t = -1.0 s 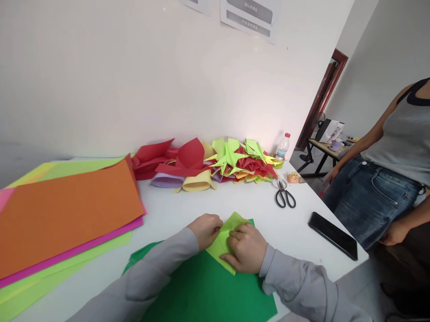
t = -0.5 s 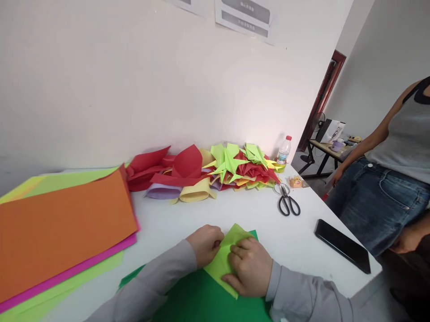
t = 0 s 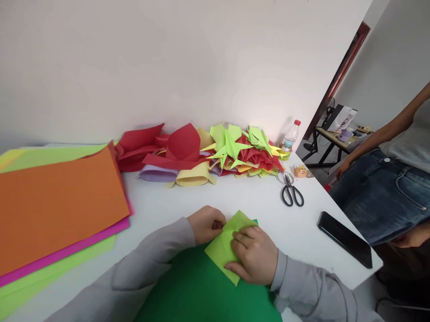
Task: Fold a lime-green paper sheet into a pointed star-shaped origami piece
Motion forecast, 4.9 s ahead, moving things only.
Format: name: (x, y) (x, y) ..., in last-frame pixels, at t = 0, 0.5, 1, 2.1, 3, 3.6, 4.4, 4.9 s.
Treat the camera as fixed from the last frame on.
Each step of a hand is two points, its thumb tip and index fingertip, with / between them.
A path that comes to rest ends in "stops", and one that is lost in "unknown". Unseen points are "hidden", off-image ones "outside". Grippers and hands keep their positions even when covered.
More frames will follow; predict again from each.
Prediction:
folded lime-green origami paper: (228, 245) (235, 241) (236, 243) (237, 235) (238, 235) (238, 236) (235, 236) (230, 237)
left hand: (216, 231)/(221, 236) (217, 229)/(216, 240) (226, 237)/(227, 243) (226, 240)/(236, 237) (223, 240)/(238, 233) (223, 240)/(240, 231) (226, 235)/(232, 215) (226, 229)/(228, 209)
right hand: (222, 269)/(227, 247) (255, 217)/(249, 213) (247, 222)/(244, 229) (247, 218)/(243, 223) (249, 224)/(243, 223) (248, 226)/(242, 218) (238, 239)/(236, 208) (233, 249)/(232, 215)

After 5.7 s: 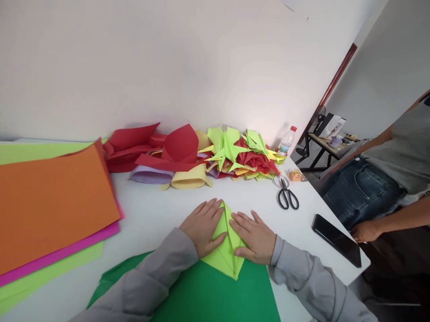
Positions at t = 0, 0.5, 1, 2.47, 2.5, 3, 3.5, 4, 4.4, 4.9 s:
stack of colored paper with orange top sheet: (54, 207) (54, 207) (54, 207) outside outside outside stops
left hand: (224, 231)/(224, 210) (223, 231)/(223, 209) (223, 231)/(223, 209) (92, 213)/(82, 218) (95, 210)/(85, 215) (233, 229)/(234, 213) (233, 231)/(230, 213) (220, 225)/(226, 215) stops

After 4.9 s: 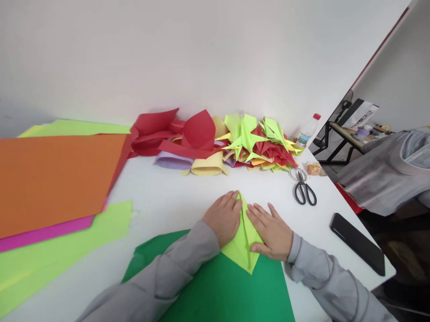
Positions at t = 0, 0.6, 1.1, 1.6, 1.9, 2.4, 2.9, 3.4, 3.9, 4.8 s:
left hand: (238, 214)/(241, 201) (239, 212)/(240, 198) (239, 212)/(242, 197) (241, 213)/(241, 197) (247, 223)/(245, 204) (248, 223)/(245, 201) (247, 220)/(244, 201) stops

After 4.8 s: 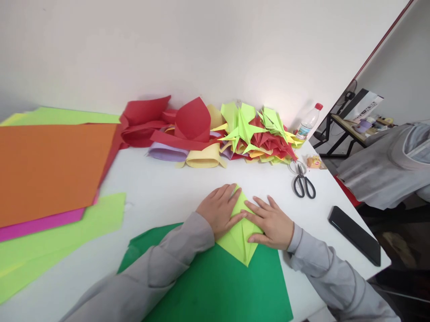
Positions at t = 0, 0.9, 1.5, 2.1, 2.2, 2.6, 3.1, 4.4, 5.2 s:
left hand: (246, 212)/(240, 190) (241, 208)/(240, 190) (247, 220)/(240, 191) (249, 231)/(242, 193) (250, 231)/(242, 192) (252, 240)/(244, 203) (255, 240)/(245, 204) (246, 224)/(245, 198) (248, 232)/(245, 199)
right hand: (245, 245)/(241, 212) (247, 247)/(242, 211) (249, 236)/(244, 219) (253, 237)/(244, 219) (253, 238)/(245, 218) (255, 237)/(249, 205) (258, 232)/(253, 213) (247, 253)/(240, 243) (243, 271)/(239, 257)

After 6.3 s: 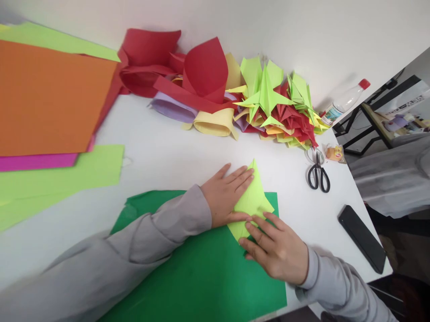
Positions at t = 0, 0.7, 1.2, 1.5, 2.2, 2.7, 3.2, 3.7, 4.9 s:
right hand: (243, 255)/(240, 240) (244, 259)/(244, 245) (244, 262)/(242, 250) (242, 264)/(242, 248) (240, 267)/(243, 254) (237, 270)/(241, 254) (255, 230)/(250, 213) (252, 225)/(250, 210) (252, 223)/(249, 210)

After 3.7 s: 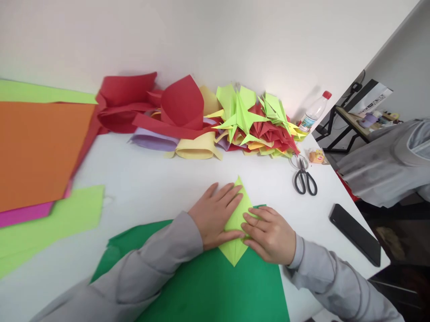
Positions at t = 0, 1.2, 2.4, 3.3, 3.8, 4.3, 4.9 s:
left hand: (245, 230)/(242, 197) (245, 229)/(243, 188) (246, 230)/(244, 185) (244, 227)/(245, 186) (246, 227)/(244, 184) (241, 212)/(242, 176) (235, 199)/(231, 166)
right hand: (244, 242)/(241, 227) (244, 239)/(240, 227) (243, 232)/(241, 222) (230, 221)/(241, 192) (226, 246)/(243, 215) (242, 225)/(244, 215) (240, 224)/(249, 196)

